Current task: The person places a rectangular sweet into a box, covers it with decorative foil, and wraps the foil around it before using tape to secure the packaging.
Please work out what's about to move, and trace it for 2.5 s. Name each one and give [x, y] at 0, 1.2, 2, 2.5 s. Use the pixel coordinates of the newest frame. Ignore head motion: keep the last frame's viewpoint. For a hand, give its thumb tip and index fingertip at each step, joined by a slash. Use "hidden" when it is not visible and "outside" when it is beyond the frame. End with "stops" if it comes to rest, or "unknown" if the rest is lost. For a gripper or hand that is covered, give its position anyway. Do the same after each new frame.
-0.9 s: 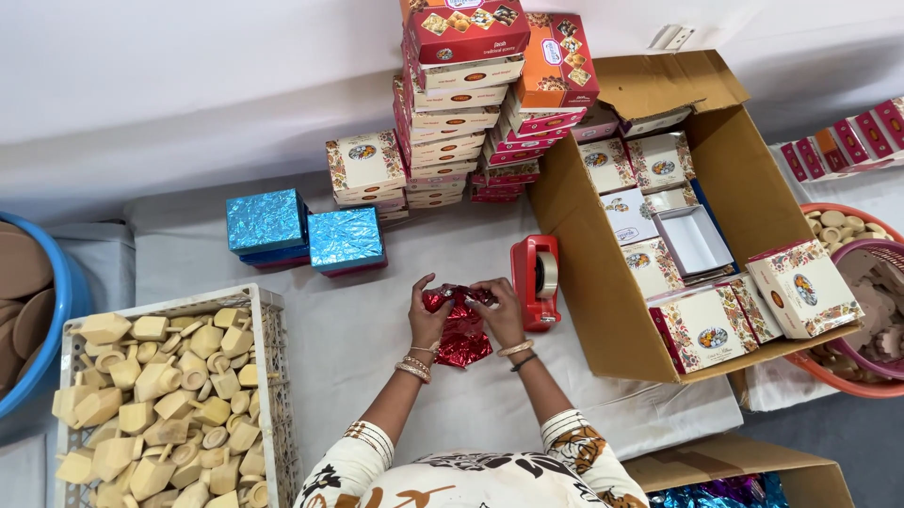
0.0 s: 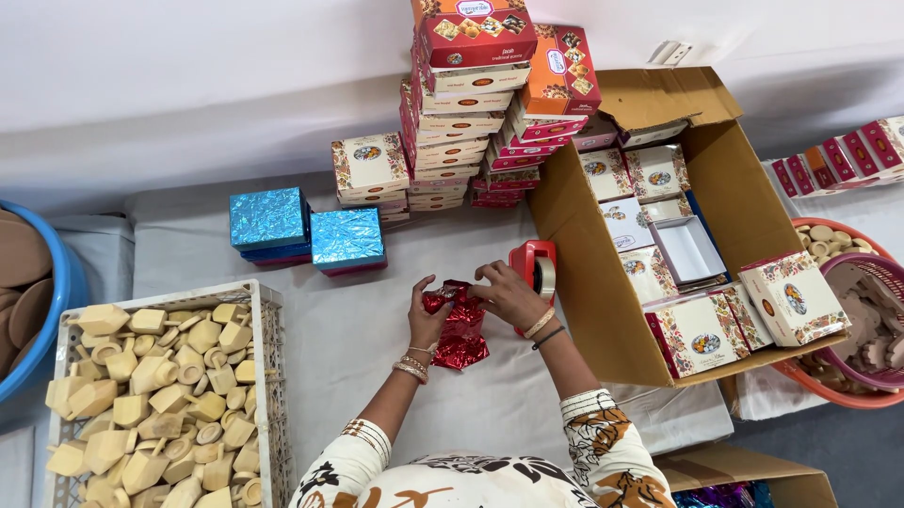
right hand: [478, 309]/[472, 293] [459, 308]/[470, 297] [468, 312]/[476, 301] [472, 308]/[487, 293]

